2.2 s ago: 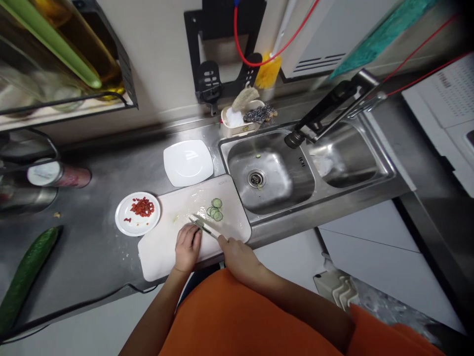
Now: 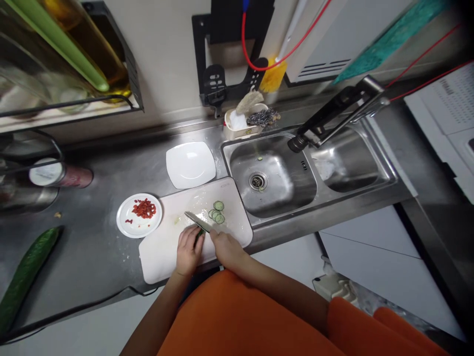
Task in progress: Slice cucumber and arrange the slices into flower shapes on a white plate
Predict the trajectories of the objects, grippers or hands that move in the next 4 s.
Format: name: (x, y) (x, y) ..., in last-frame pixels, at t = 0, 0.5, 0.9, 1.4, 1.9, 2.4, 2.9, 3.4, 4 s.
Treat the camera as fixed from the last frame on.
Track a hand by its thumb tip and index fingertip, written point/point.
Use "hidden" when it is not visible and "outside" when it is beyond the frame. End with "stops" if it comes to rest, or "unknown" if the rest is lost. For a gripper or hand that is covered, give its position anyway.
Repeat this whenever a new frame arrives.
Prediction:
kitchen knife with black handle: (210, 229) (224, 227) (230, 223) (231, 225) (239, 233) (249, 244) (224, 238) (217, 233) (210, 237)
short cut cucumber piece: (199, 231) (154, 248) (147, 249) (148, 260) stops
thin round cucumber slice: hidden hidden hidden hidden hidden (214, 214) (185, 221) stops
left hand: (201, 236)/(202, 228) (158, 248)/(154, 238) (154, 248)/(144, 240) (203, 233)/(197, 224) (219, 213)/(214, 207) (212, 215)/(213, 213) (186, 223)/(182, 217) stops
right hand: (220, 238)/(214, 237) (232, 232)/(228, 229) (235, 231)/(233, 224) (234, 231)/(234, 224) (244, 240)/(242, 235) (257, 254)/(253, 249) (231, 242)/(227, 240) (229, 239)/(221, 234) (219, 244)/(213, 240)

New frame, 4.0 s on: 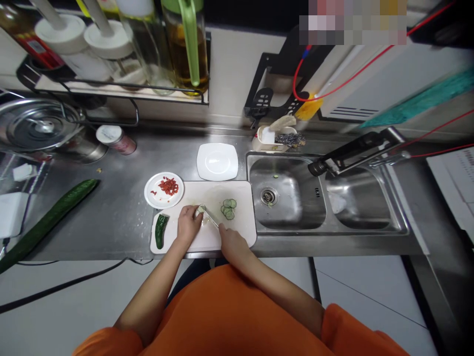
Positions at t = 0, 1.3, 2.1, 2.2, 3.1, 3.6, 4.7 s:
kitchen knife with black handle: (219, 227) (228, 238) (229, 236) (229, 234) (231, 234) (233, 235) (224, 228)
thin round cucumber slice: (201, 209) (202, 210) (186, 206) stops
thin round cucumber slice: hidden hidden hidden hidden (231, 211) (209, 210) (208, 210)
left hand: (200, 212)/(200, 206) (196, 210)/(197, 209) (204, 208)/(205, 205) (217, 210)/(217, 207) (228, 215)/(232, 216) (205, 209)/(205, 208) (205, 214)/(206, 207)
right hand: (227, 235)/(221, 231) (240, 248)/(231, 243) (240, 246)/(233, 241) (240, 246)/(233, 241) (241, 246)/(233, 239) (244, 246)/(236, 239) (233, 237)/(227, 231)

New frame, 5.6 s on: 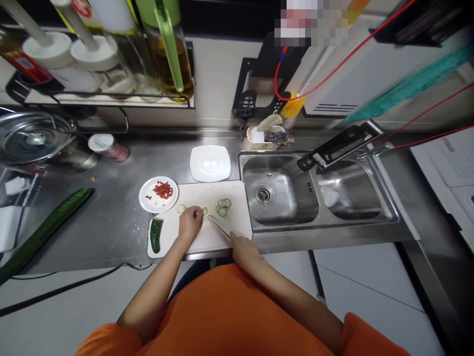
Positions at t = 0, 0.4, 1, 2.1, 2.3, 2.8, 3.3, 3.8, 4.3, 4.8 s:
kitchen knife with black handle: (228, 236) (229, 237) (229, 236) (229, 233) (230, 235) (231, 236) (221, 229) (220, 228) (223, 234) (228, 237)
thin round cucumber slice: (204, 211) (182, 208) hidden (181, 208) stops
thin round cucumber slice: hidden hidden hidden (218, 209) (204, 211) (202, 214) (205, 213) (205, 213) (205, 212) (191, 209)
left hand: (201, 212)/(201, 212) (180, 210)/(180, 210) (193, 209)/(194, 206) (214, 209)/(215, 208) (201, 210)/(202, 209) (200, 219)/(200, 213) (202, 217)/(202, 212) (202, 216)/(202, 211) (202, 216)/(201, 212) (189, 212)/(188, 211)
right hand: (240, 246)/(231, 240) (242, 247)/(233, 240) (240, 246)/(232, 240) (241, 245)/(233, 240) (242, 246)/(234, 240) (241, 244)/(233, 238) (231, 241)/(224, 230) (230, 240)/(223, 231) (233, 245)/(225, 234) (241, 250)/(231, 240)

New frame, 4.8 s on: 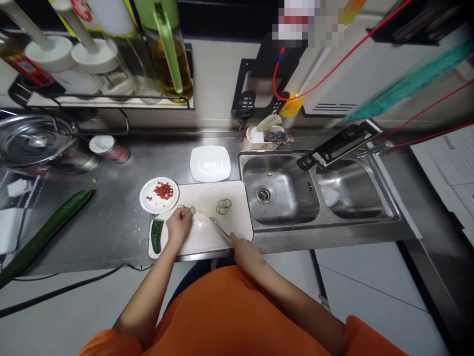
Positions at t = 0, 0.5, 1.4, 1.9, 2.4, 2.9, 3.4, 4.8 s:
kitchen knife with black handle: (229, 237) (228, 237) (230, 236) (231, 236) (228, 235) (222, 231) (220, 231) (230, 238)
thin round cucumber slice: (192, 210) (182, 209) (181, 209) (181, 209) (181, 209) (181, 209) (181, 209) hidden
thin round cucumber slice: hidden hidden (222, 206) (209, 208) (205, 215) (206, 215) (206, 215) hidden
left hand: (190, 213)/(189, 212) (180, 212)/(179, 211) (219, 205)/(221, 203) (206, 207)/(208, 207) (203, 218)/(203, 211) (203, 218)/(204, 212) (202, 218)/(203, 213) (188, 209)/(189, 206)
right hand: (242, 249)/(232, 240) (241, 248)/(232, 239) (242, 249)/(233, 243) (244, 249)/(234, 240) (239, 246)/(231, 235) (232, 244)/(225, 235) (230, 244)/(223, 235) (243, 250)/(233, 241)

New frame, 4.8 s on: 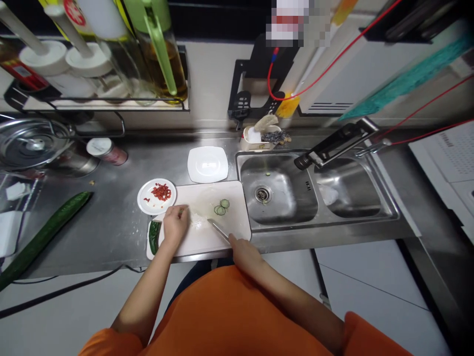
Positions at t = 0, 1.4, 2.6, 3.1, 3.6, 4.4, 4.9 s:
kitchen knife with black handle: (227, 238) (227, 236) (216, 228) (221, 234) (228, 239) stops
thin round cucumber slice: hidden (201, 212) (201, 213) (200, 213) (196, 211) (180, 209) (179, 210)
left hand: (185, 210)/(187, 207) (198, 212)/(200, 211) (198, 217)/(198, 211) (198, 217)/(197, 212) (192, 212)/(194, 210) (180, 211)/(180, 209) (217, 210)/(217, 208)
right hand: (240, 250)/(231, 241) (240, 248)/(231, 240) (225, 240)/(218, 231) (232, 246)/(224, 237) (240, 252)/(230, 243) stops

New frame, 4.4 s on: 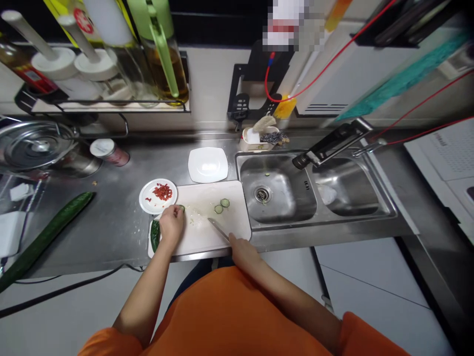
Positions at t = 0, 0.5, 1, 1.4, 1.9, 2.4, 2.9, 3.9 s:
kitchen knife with black handle: (227, 237) (228, 235) (228, 236) (229, 238) (228, 233) (220, 228) (219, 228) (228, 238)
thin round cucumber slice: (218, 209) (219, 209) (220, 209) (206, 210) (204, 213) (204, 212) (204, 212) (197, 210)
left hand: (181, 210)/(181, 208) (217, 209)/(217, 207) (216, 210)/(218, 209) (201, 211)/(204, 210) (200, 216)/(201, 210) (202, 216)/(202, 211) (201, 216)/(202, 210) (194, 212)/(194, 212)
right hand: (240, 249)/(231, 241) (238, 249)/(230, 239) (238, 249)/(231, 240) (241, 249)/(232, 241) (237, 245)/(230, 232) (229, 240)/(222, 228) (228, 240)/(221, 228) (240, 250)/(231, 240)

